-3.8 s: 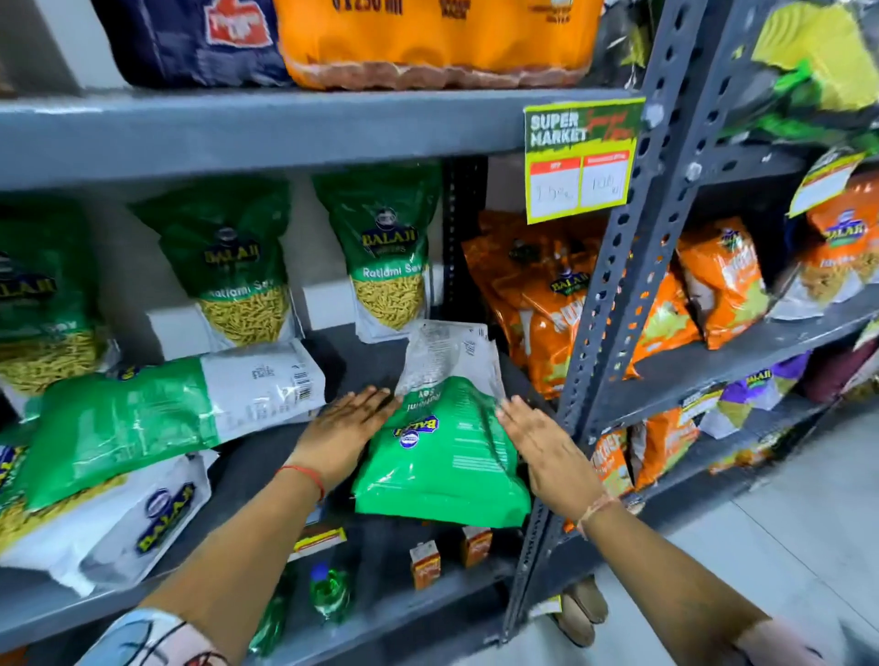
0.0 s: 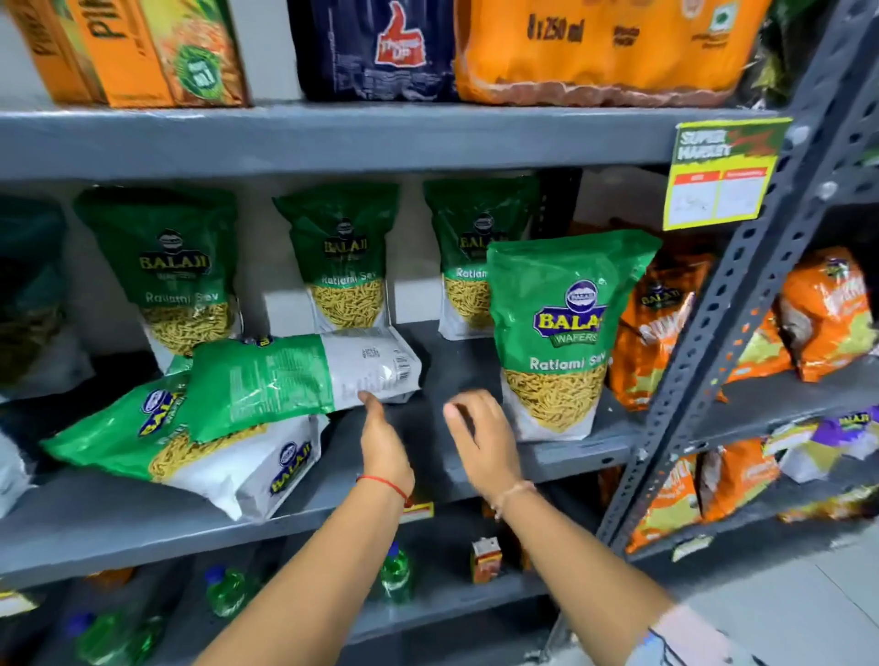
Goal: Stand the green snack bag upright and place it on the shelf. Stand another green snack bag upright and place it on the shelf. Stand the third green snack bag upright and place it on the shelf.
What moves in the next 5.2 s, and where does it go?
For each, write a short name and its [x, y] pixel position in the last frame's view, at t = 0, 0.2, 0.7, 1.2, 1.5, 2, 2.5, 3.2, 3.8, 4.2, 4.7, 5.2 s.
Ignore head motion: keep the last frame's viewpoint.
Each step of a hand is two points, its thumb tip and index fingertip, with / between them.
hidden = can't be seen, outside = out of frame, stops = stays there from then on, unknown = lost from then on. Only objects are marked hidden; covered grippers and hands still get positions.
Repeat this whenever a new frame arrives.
green Balaji Ratlami Sev bag: [299, 378] [302, 375] [297, 378] [334, 322] [383, 317] [377, 320] [400, 329] [404, 343] [406, 354] stops
green Balaji Ratlami Sev bag: [192, 456] [192, 456] [192, 456] [192, 456] [192, 456] [192, 456] [192, 456] [192, 456] [192, 456] [192, 456] [198, 439] [208, 434]
left hand: [367, 388]/[385, 401] [350, 374]/[385, 366] [346, 372]/[386, 361] [349, 369]/[371, 357] [323, 362]/[350, 359] [322, 369]/[354, 383] [331, 354]/[350, 356] [363, 393]/[375, 398] [364, 414]/[380, 456] [319, 444]/[320, 421] [191, 435]/[201, 449] [233, 458]/[230, 468]
right hand: [447, 402]/[445, 410] [383, 312]/[381, 323] [330, 315]/[334, 307] [419, 323]/[410, 334] [427, 377]/[427, 373] [360, 412]/[420, 357] [398, 401]/[430, 363] [441, 404]/[445, 395] [446, 417]/[454, 405] [430, 461]/[441, 432] [274, 364]/[284, 373] [257, 389]/[292, 406]

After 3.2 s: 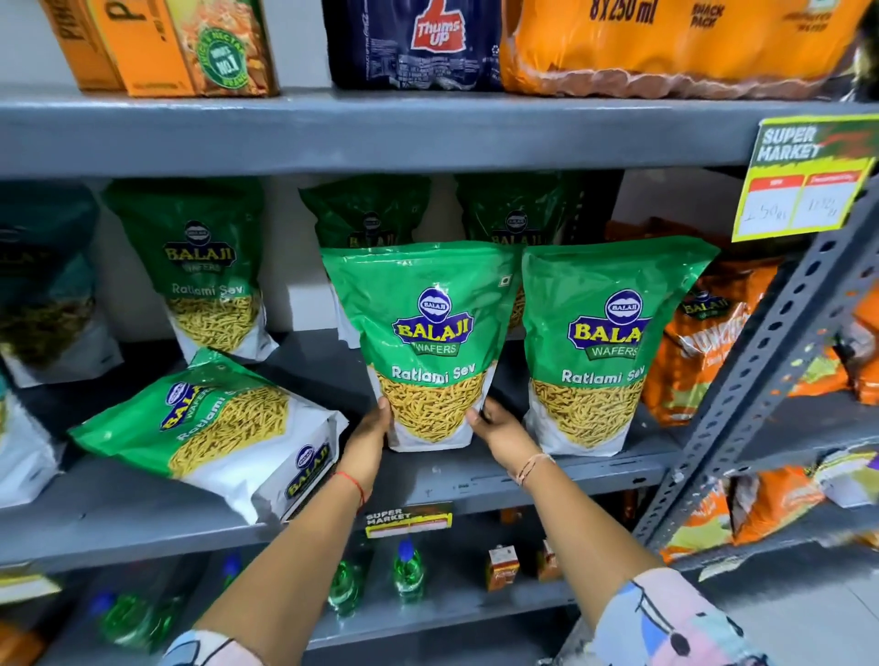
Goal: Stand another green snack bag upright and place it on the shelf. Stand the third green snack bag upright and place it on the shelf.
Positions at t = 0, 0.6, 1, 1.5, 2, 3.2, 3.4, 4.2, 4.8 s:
green Balaji Ratlami Sev bag: [220, 437] [220, 437] [220, 437] [215, 437] [224, 431] [250, 350] [254, 366] [231, 372] [111, 382]
left hand: [385, 396]/[396, 401] [385, 419]/[400, 465] [338, 452]/[340, 427] [211, 434]/[220, 449] [252, 457]/[249, 467] [234, 444]/[235, 417] [235, 460]/[236, 430] [207, 473]/[209, 439] [65, 432]/[84, 408]
right hand: [464, 411]/[469, 400] [470, 425]/[478, 412] [453, 477]/[464, 445] [296, 363]/[305, 372] [278, 387]/[312, 405] [290, 425]/[295, 400] [295, 441]/[303, 413] [277, 468]/[281, 441] [213, 401]/[236, 373]

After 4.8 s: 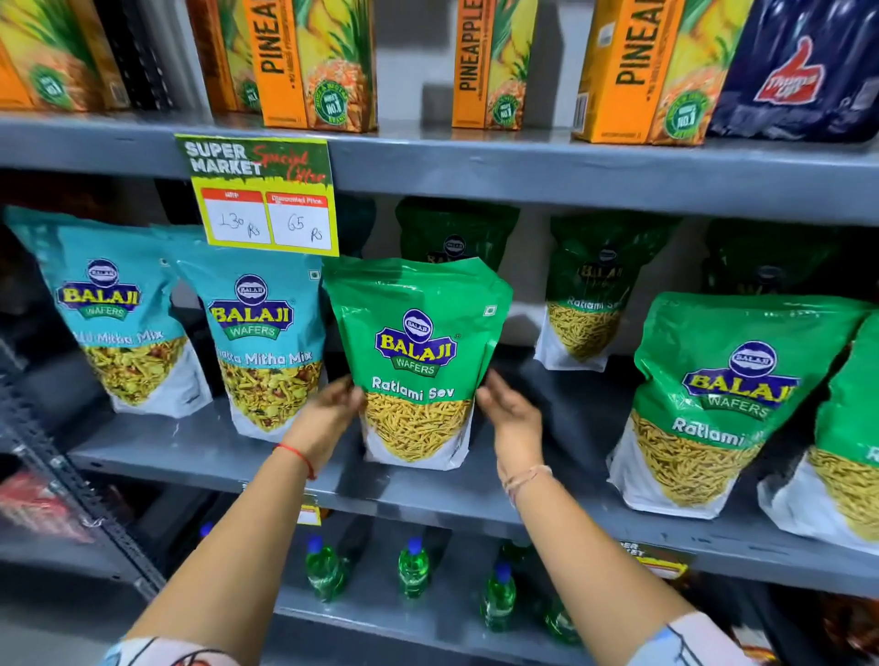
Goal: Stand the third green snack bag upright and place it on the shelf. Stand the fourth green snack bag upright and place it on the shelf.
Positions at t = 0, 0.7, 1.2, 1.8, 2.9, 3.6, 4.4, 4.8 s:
green Balaji Ratlami Sev bag: [717, 405] [717, 405] [717, 405] [717, 405] [654, 398] [615, 391] [609, 391] [598, 388]
green Balaji Ratlami Sev bag: [415, 363] [414, 362] [414, 364] [397, 369] stops
left hand: [362, 395]/[371, 378] [344, 352]/[349, 346] [380, 454]/[370, 422] [362, 456]/[352, 438] [601, 486]/[583, 446] [538, 367]/[548, 352] [542, 396]/[537, 380] [554, 481]/[527, 451]
right hand: [473, 396]/[485, 374] [483, 361]/[482, 355] [447, 456]/[444, 447] [462, 490]/[481, 439] [661, 486]/[676, 441] [694, 368]/[689, 354] [647, 429]/[645, 396] [611, 480]/[612, 459]

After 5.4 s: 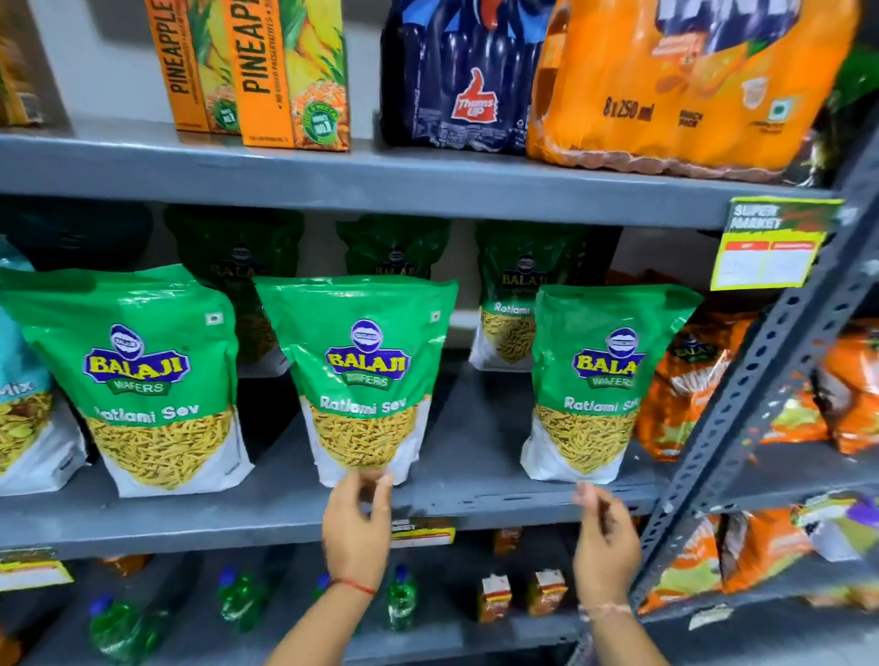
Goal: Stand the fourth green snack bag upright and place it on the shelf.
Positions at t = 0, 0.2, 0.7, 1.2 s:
green Balaji Ratlami Sev bag: [596, 383] [596, 383] [560, 382] [540, 380]
left hand: [388, 477]/[387, 482] [516, 457]/[485, 424] [537, 471]/[514, 437] [521, 470]/[496, 435]
right hand: [583, 491]/[574, 486] [622, 463]/[642, 437] [577, 465]/[584, 433] [556, 463]/[565, 434]

